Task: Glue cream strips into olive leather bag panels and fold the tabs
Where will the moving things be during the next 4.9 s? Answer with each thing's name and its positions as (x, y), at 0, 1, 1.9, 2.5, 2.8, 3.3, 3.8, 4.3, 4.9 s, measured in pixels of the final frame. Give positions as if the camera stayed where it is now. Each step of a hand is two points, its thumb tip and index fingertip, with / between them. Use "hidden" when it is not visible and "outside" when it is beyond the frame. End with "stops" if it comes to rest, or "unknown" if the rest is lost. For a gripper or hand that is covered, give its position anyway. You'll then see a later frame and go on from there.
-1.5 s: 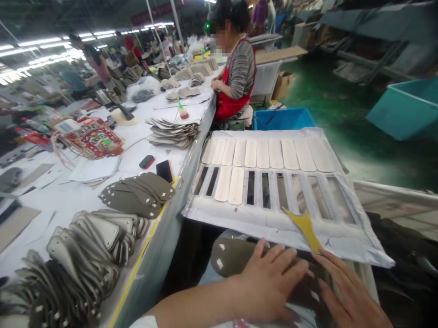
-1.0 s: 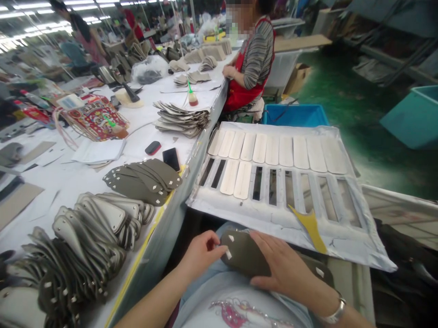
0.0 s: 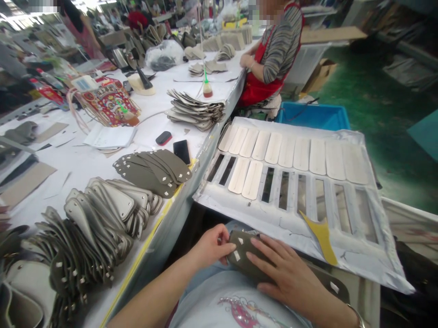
olive leather bag panel: (284, 269) (283, 268) (285, 271) (283, 274) (283, 274) (284, 272) (289, 273) (292, 279) (286, 278)
left hand: (237, 247)/(227, 242) (236, 252)/(240, 232) (237, 252)/(243, 234) (235, 252)/(241, 234) (233, 258)/(240, 233) (235, 258)/(242, 233) (235, 256)/(242, 235) (281, 307)/(284, 248) (292, 307)/(292, 257)
right hand: (262, 287)/(248, 256) (260, 292)/(242, 261) (249, 267)/(244, 234) (236, 265)/(240, 236) (236, 264)/(239, 236) (237, 261)/(240, 233) (250, 278)/(254, 236) (299, 265)/(294, 246) (296, 256)/(294, 260)

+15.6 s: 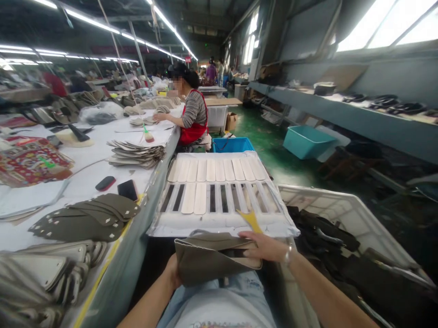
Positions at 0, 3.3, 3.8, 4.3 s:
right hand: (243, 249)/(237, 236) (254, 244)/(247, 242) (253, 236)/(251, 242) (255, 246)/(254, 252)

